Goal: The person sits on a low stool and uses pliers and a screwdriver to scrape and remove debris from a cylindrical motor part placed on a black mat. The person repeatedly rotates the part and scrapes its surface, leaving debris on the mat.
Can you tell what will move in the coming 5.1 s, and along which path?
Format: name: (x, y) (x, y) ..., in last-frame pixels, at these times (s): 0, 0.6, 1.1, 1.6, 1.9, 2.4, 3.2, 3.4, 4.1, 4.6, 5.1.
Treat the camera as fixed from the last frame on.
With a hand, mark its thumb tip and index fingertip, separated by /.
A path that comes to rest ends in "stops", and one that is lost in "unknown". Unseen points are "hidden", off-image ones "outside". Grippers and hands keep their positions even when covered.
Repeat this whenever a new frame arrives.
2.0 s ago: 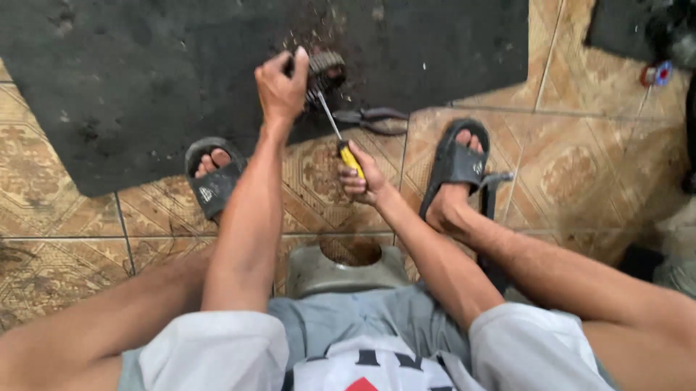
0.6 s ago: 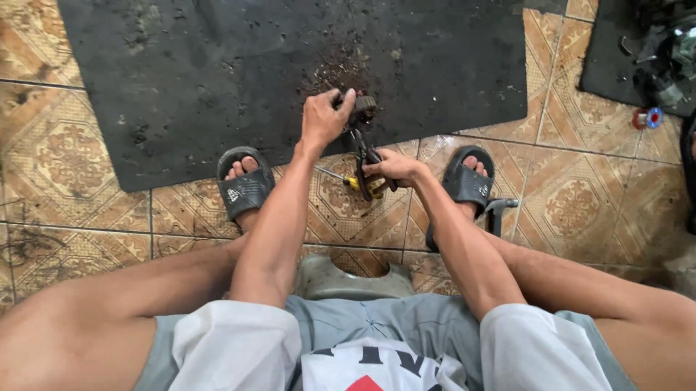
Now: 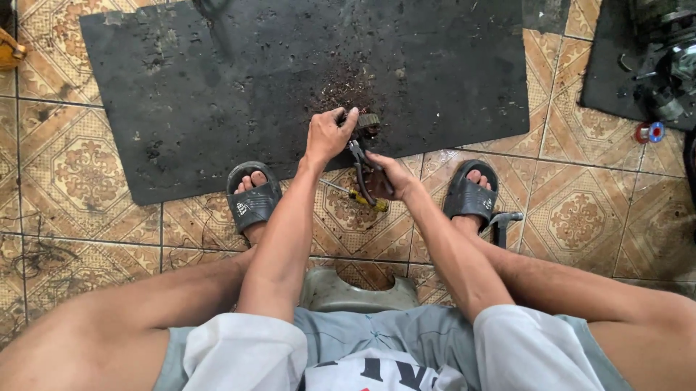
left hand: (354, 109)/(343, 127) (356, 108)/(346, 125) (363, 115)/(350, 128) (354, 114)/(343, 130) (355, 114)/(344, 130) (355, 115)/(345, 132) (360, 109)/(348, 125) (354, 106)/(347, 121) (359, 113)/(343, 126) (355, 104)/(334, 122) (345, 103)/(348, 104)
right hand: (365, 156)/(357, 167) (345, 172)/(352, 179) (353, 174)/(355, 176) (371, 156)/(356, 170) (359, 162)/(357, 173) (350, 173)/(361, 172) (349, 175)/(353, 171) (359, 173)/(362, 159) (357, 154)/(352, 157) (360, 165)/(358, 169) (350, 159)/(348, 163)

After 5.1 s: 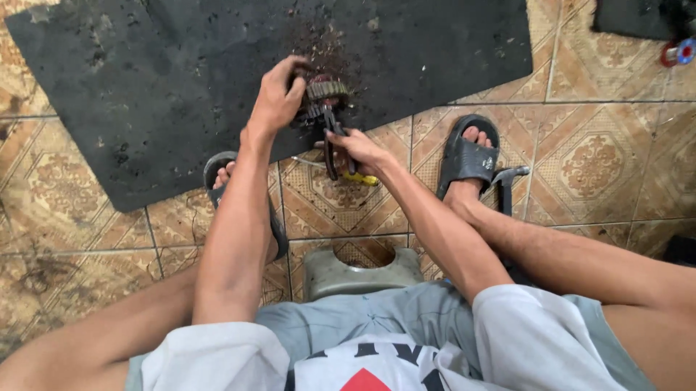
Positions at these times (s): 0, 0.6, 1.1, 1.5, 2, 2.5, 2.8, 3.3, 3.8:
dark-handled pliers: (335, 141) (332, 145) (326, 142) (325, 143) (328, 156) (332, 152) (328, 153) (328, 151) (327, 142)
left hand: (305, 72)/(310, 72) (298, 67)/(296, 86) (292, 77)/(291, 97) (314, 80)/(308, 93) (305, 75)/(296, 96) (310, 89)/(301, 107) (311, 89)/(302, 108) (307, 87)/(300, 105) (313, 87)/(309, 99)
right hand: (326, 135)/(326, 139) (329, 141)/(323, 150) (323, 140)/(321, 145) (317, 151)/(322, 151) (323, 156)/(317, 164) (333, 149)/(331, 154) (327, 147)/(324, 155) (328, 143)/(325, 153) (314, 150)/(317, 154)

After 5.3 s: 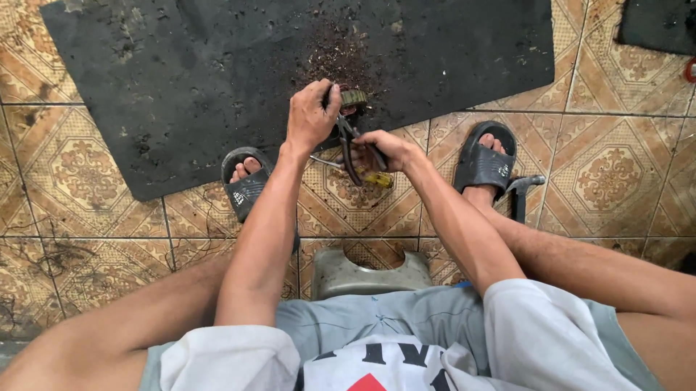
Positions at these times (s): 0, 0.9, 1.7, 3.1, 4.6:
dark-handled pliers: (353, 146) (359, 151) (360, 150) (352, 138) (375, 153)
left hand: (336, 88)/(333, 100) (335, 94)/(331, 101) (332, 86)/(330, 99) (334, 81)/(332, 96) (350, 85)/(342, 100)
right hand: (353, 142)/(361, 148) (360, 171)/(365, 171) (363, 163)/(369, 161) (349, 157)/(353, 158) (373, 164)/(373, 160)

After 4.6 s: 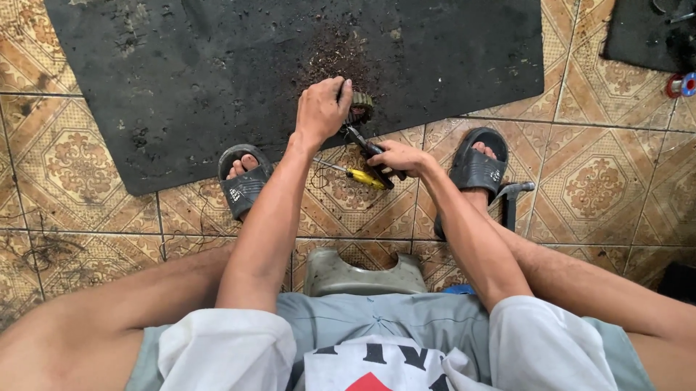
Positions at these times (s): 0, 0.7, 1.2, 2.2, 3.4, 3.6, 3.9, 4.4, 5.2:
cylindrical metal motor part: (353, 108) (354, 110) (353, 111) (354, 112) (342, 89) (338, 93) (343, 96) stops
dark-handled pliers: (372, 153) (359, 151) (368, 151) (361, 154) (364, 136) (357, 137) (351, 136) (356, 148) (355, 138)
left hand: (351, 84)/(342, 99) (352, 93)/(341, 108) (348, 100)/(337, 112) (347, 92)/(337, 111) (345, 63)/(329, 65) (342, 67)/(331, 70) (347, 72)/(337, 87) (353, 67)/(339, 91) (346, 65)/(335, 68)
right hand: (370, 164)/(370, 161) (365, 162)/(369, 159) (357, 152)/(356, 152) (371, 170)/(378, 165) (359, 142)/(361, 143) (350, 138)/(352, 141) (343, 143)/(350, 147) (356, 158)/(365, 157) (347, 130)/(351, 138)

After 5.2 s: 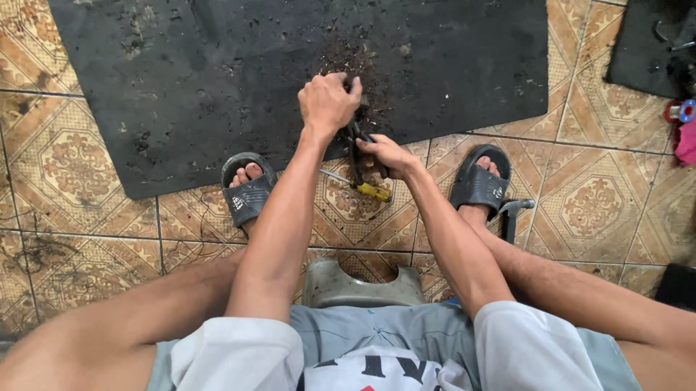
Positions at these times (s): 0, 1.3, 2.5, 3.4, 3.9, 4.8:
dark-handled pliers: (362, 150) (376, 156) (359, 167) (374, 148) (370, 140) (366, 151)
left hand: (357, 77)/(344, 79) (349, 76)/(336, 76) (354, 81)/(349, 88) (343, 76)/(338, 81) (345, 80)/(343, 90) (352, 83)/(347, 91)
right hand: (354, 141)/(358, 149) (368, 167)/(379, 168) (349, 187)/(359, 181) (369, 161)/(378, 160) (360, 148)/(365, 155) (349, 146)/(354, 154)

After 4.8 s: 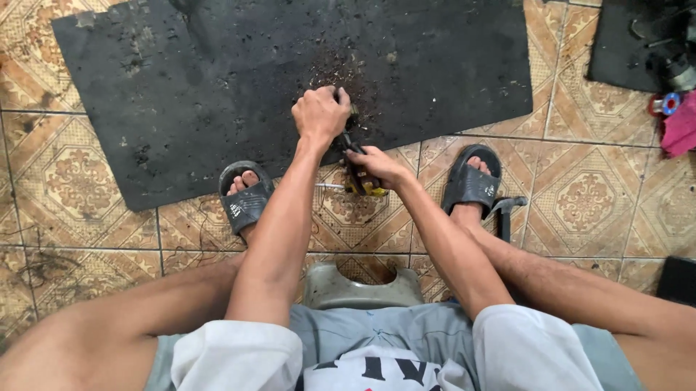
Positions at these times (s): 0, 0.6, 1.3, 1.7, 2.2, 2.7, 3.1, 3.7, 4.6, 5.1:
cylindrical metal motor part: (347, 114) (342, 116) (341, 116) (343, 120) (344, 120) (346, 128) (349, 132) (345, 125) (344, 119) (344, 117)
dark-handled pliers: (358, 159) (347, 166) (353, 214) (369, 170) (353, 158) (357, 159) (350, 158) (331, 206) (368, 154) (360, 149)
right hand: (340, 154)/(346, 162) (344, 178)/(352, 171) (367, 216)/(374, 217) (365, 171)/(364, 170) (347, 148)/(343, 151) (348, 168)/(356, 170) (350, 166)/(357, 163) (344, 223)/(355, 217) (359, 157)/(364, 161) (345, 151)/(353, 157)

